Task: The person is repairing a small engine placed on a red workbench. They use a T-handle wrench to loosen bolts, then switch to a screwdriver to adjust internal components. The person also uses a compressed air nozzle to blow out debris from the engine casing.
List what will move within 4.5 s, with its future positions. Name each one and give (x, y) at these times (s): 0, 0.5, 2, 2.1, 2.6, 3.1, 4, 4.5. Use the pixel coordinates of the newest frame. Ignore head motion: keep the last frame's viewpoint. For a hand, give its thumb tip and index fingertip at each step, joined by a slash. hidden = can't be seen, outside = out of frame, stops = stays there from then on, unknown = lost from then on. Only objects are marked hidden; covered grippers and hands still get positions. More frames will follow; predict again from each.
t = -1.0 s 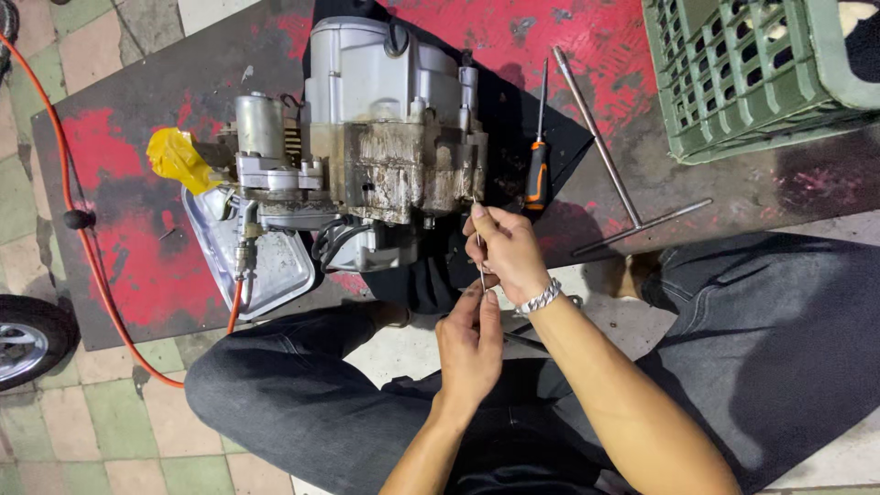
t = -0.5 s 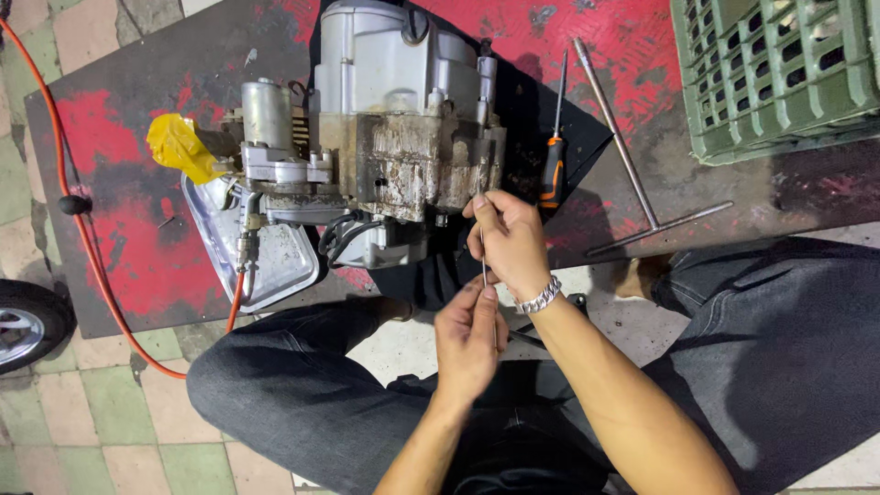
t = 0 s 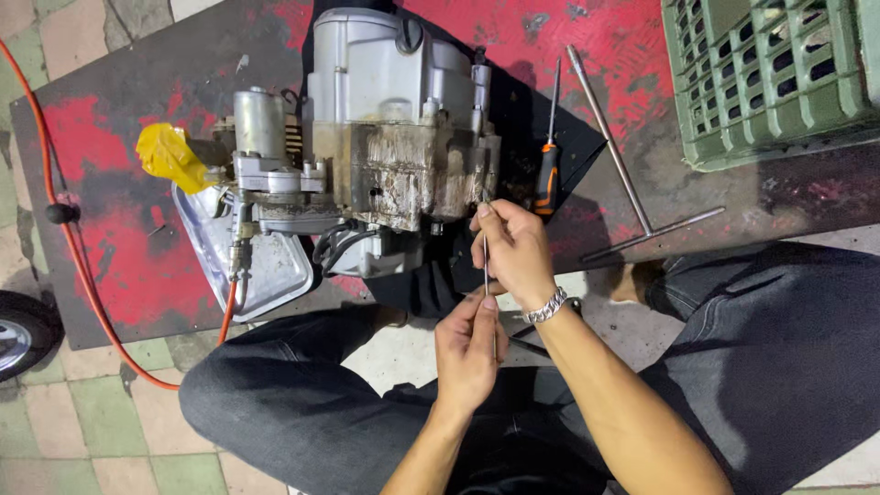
left hand: (491, 298)/(510, 287) (487, 292)/(507, 285) (491, 288)/(511, 281) (493, 288)/(512, 282) (496, 284)/(517, 277) (490, 288)/(511, 278) (488, 282)/(510, 277) (478, 283)/(497, 286)
right hand: (483, 200)/(477, 228) (477, 202)/(470, 227) (484, 197)/(477, 222) (482, 194)/(475, 219) (478, 192)/(472, 218) (477, 193)/(470, 217) (466, 187)/(465, 216) (480, 198)/(476, 219)

